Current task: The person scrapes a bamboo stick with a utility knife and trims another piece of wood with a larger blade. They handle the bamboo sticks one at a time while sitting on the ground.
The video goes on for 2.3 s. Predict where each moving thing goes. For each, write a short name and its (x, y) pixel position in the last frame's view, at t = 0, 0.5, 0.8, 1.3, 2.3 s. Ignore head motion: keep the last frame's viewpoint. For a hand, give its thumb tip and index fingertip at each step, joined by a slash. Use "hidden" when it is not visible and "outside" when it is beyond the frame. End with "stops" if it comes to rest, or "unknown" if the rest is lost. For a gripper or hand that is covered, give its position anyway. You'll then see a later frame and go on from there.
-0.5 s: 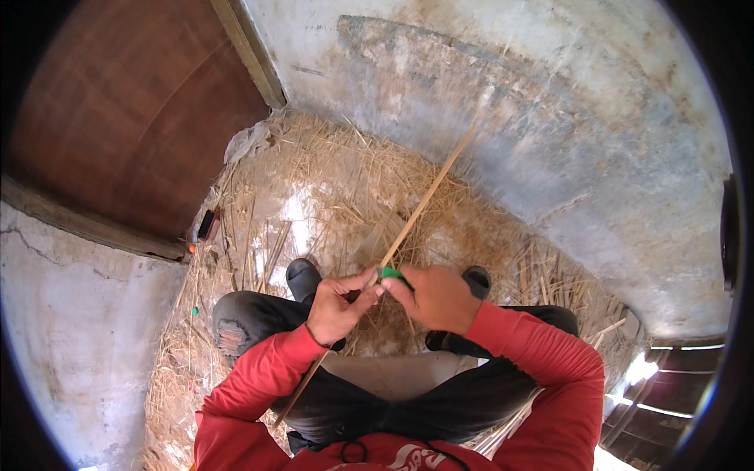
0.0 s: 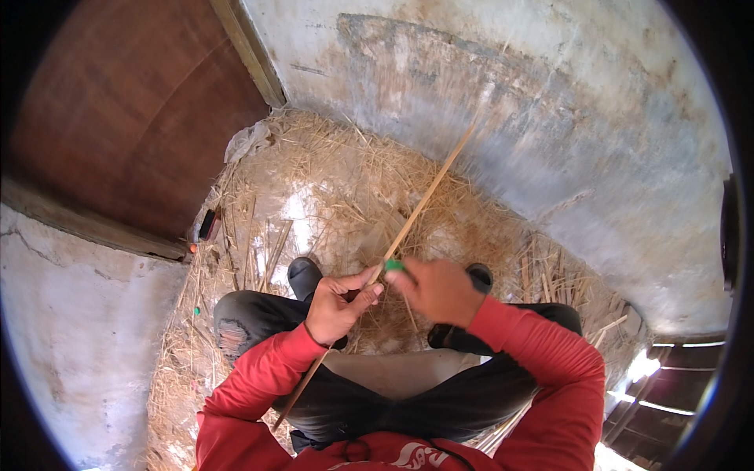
green utility knife: (395, 267) (394, 275) (394, 280) (391, 279) (557, 156)
left hand: (378, 290)/(379, 268) (374, 300)/(380, 280) (377, 290)/(382, 272) (373, 291)/(381, 276) (361, 301)/(375, 286)
right hand: (396, 270)/(410, 268) (525, 163)/(523, 187) (390, 287)/(407, 284) (391, 277)/(408, 280) (546, 147)/(535, 166)

